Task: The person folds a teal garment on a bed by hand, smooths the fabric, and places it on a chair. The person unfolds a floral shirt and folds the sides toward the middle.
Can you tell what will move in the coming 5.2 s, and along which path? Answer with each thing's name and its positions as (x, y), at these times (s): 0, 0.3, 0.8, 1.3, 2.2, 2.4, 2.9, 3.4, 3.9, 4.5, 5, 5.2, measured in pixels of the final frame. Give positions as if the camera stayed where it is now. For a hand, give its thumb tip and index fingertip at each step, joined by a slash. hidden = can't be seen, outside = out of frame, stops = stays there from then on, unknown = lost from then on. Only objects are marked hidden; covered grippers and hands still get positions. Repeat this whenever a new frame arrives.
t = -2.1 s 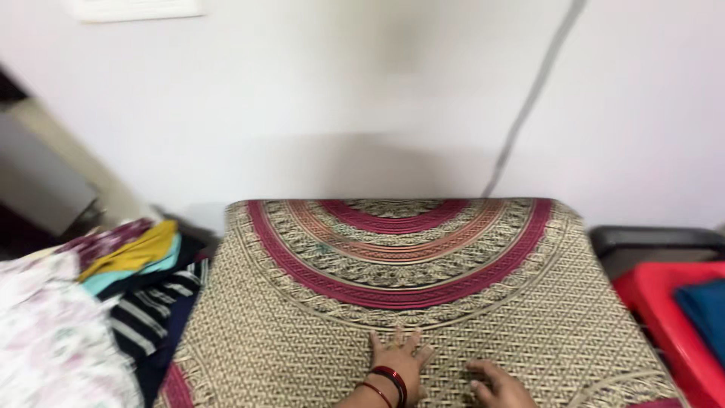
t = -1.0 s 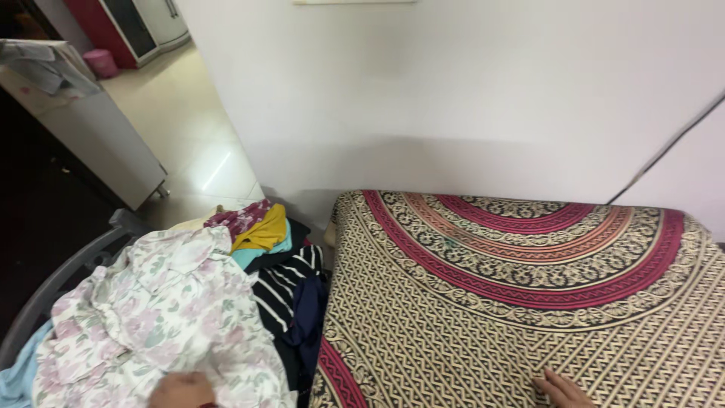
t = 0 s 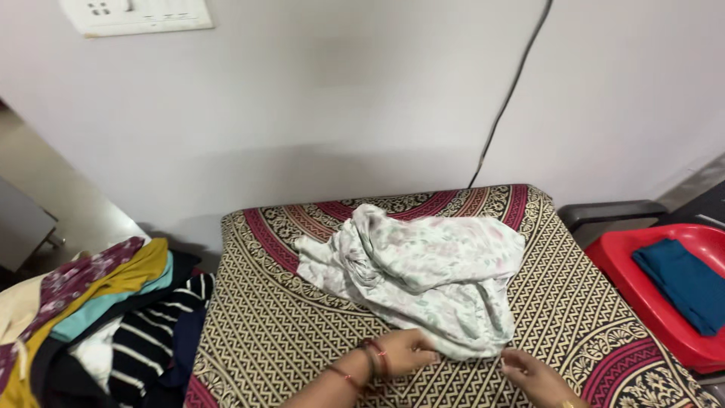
white floral shirt: (419, 272) (424, 270) (422, 276) (401, 306) (384, 307) (366, 310) (340, 294) (295, 270) (340, 156) (396, 308) (392, 307) (397, 312)
left hand: (433, 356)/(429, 352) (360, 294)/(346, 288) (357, 292)/(356, 290) (278, 327)/(272, 308) (327, 263)/(329, 249) (299, 256)/(305, 245) (353, 312)/(328, 271) (231, 221)/(218, 184) (186, 188)/(188, 168) (291, 384)/(278, 349) (266, 328)/(254, 307) (245, 311)/(234, 291)
right hand: (500, 366)/(499, 353) (486, 336)/(485, 325) (444, 277)/(445, 268) (508, 321)/(502, 306) (467, 267)/(460, 253) (440, 315)/(426, 271) (355, 303)/(339, 283) (382, 354)/(373, 333) (560, 82)/(568, 85) (517, 396)/(488, 381) (540, 333)/(541, 317) (568, 336)/(576, 327)

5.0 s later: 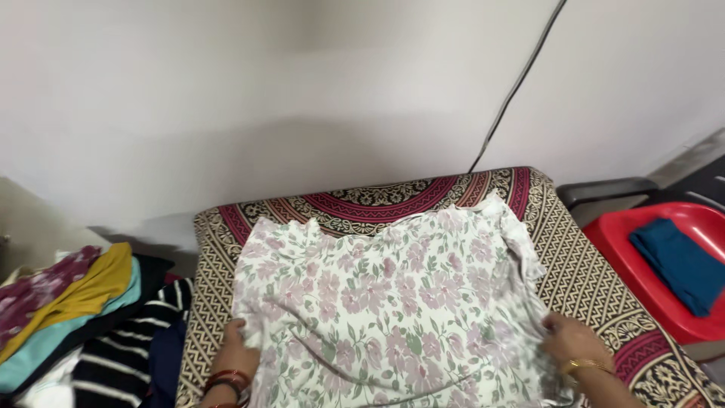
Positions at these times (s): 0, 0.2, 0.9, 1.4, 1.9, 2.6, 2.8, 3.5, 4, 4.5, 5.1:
white floral shirt: (391, 323) (396, 330) (431, 303) (417, 301) (417, 304) (399, 364) (420, 314) (396, 274) (393, 281) (394, 272) (392, 270)
left hand: (251, 351)/(237, 326) (227, 333)/(213, 309) (313, 318)/(309, 294) (280, 307)/(269, 294) (268, 278)/(266, 265) (113, 334)/(119, 311) (197, 272)/(199, 257) (242, 240)/(240, 228) (373, 221)/(363, 211) (353, 204)/(345, 200) (235, 248)/(230, 240)
right hand: (550, 350)/(549, 331) (581, 356)/(588, 344) (528, 253)/(516, 247) (493, 225)/(493, 217) (551, 220)/(561, 215) (721, 196)/(720, 194) (686, 206)/(687, 208) (525, 193)/(528, 195) (510, 187)/(522, 191) (499, 180)/(512, 178) (483, 202)/(500, 188)

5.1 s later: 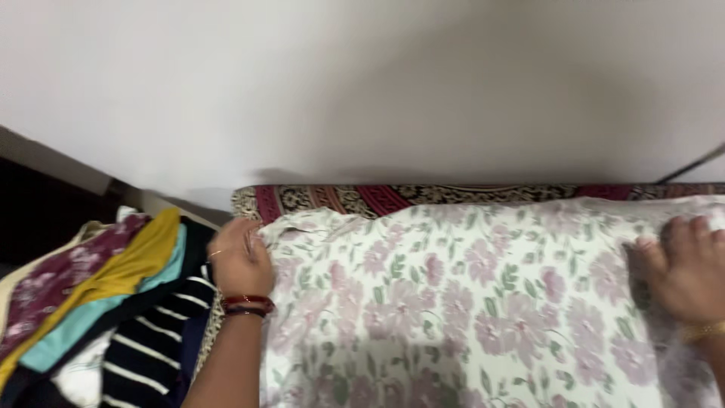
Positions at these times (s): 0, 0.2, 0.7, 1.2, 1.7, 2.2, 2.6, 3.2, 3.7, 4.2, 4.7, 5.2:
white floral shirt: (464, 323) (464, 332) (423, 321) (412, 330) (426, 374) (404, 383) outside outside outside outside (454, 397) (426, 403)
left hand: (257, 241)/(254, 227) (268, 247)/(255, 247) (253, 224)/(247, 220) (309, 292)/(302, 252) (205, 367)/(186, 356) (209, 382)/(207, 360) (211, 400)/(177, 389) outside outside/(268, 405) outside outside outside
right hand: (657, 240)/(700, 219) (425, 320)/(435, 273) (336, 304)/(329, 263) (327, 303)/(323, 259) (317, 354)/(326, 308) outside/(295, 358) outside outside outside outside outside outside

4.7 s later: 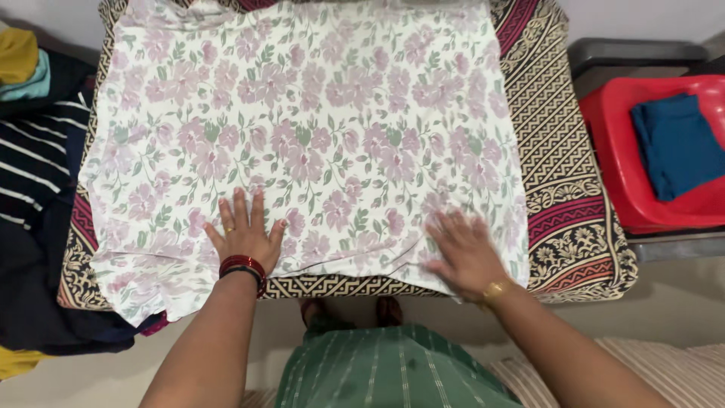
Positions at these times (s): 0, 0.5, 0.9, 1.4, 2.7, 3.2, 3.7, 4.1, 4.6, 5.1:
white floral shirt: (300, 142) (284, 154) (290, 160) (277, 158) (282, 156) (283, 161) (280, 154) (280, 157) (306, 127) (311, 106)
left hand: (281, 222)/(257, 191) (288, 231)/(259, 202) (294, 237)/(263, 206) (299, 246)/(263, 207) (278, 279)/(282, 263) (288, 309)/(298, 279) (272, 285)/(282, 261) (256, 228)/(265, 214) (289, 165)/(299, 149) (299, 97)/(281, 67)
right hand: (428, 261)/(431, 223) (491, 257)/(501, 248) (486, 258)/(503, 252) (474, 237)/(487, 221) (548, 294)/(546, 285) (504, 287)/(519, 270) (518, 294)/(521, 290) (512, 261)/(534, 243) (477, 154)/(492, 155) (429, 123)/(436, 91)

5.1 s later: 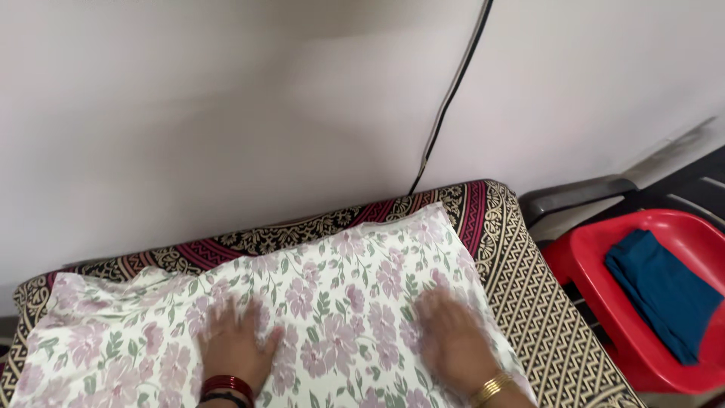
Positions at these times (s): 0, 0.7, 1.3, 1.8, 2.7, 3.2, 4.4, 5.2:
white floral shirt: (300, 346) (314, 339) (304, 333) (305, 334) (292, 405) outside outside outside
left hand: (284, 334)/(260, 300) (336, 252)/(321, 233) (347, 279)/(347, 250) (226, 273)/(219, 248) (204, 387)/(212, 369) outside outside outside
right hand: (433, 337)/(431, 301) (423, 230)/(424, 221) (393, 262)/(382, 238) (415, 213)/(411, 191) (466, 317)/(454, 310) (490, 363)/(478, 351) outside outside

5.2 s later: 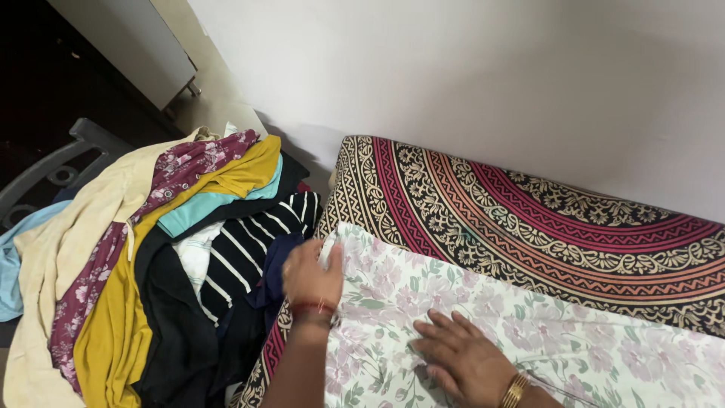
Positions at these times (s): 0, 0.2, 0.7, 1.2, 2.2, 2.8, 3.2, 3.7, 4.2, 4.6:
white floral shirt: (504, 357) (504, 355) (504, 367) (523, 390) (564, 407) (563, 400) (553, 390) (553, 346) (545, 347) (569, 351)
left hand: (334, 252)/(310, 242) (348, 228)/(329, 212) (390, 255)/(385, 232) (436, 295)/(432, 258) (561, 357)/(560, 311) (400, 252)/(404, 226) (363, 237)/(357, 215) (358, 176)/(354, 174) (336, 172)/(321, 160) (531, 251)/(539, 213)
right hand: (435, 370)/(417, 344) (457, 351)/(444, 327) (471, 353)/(463, 316) (480, 352)/(481, 308) outside outside outside outside outside (586, 284)/(604, 245)

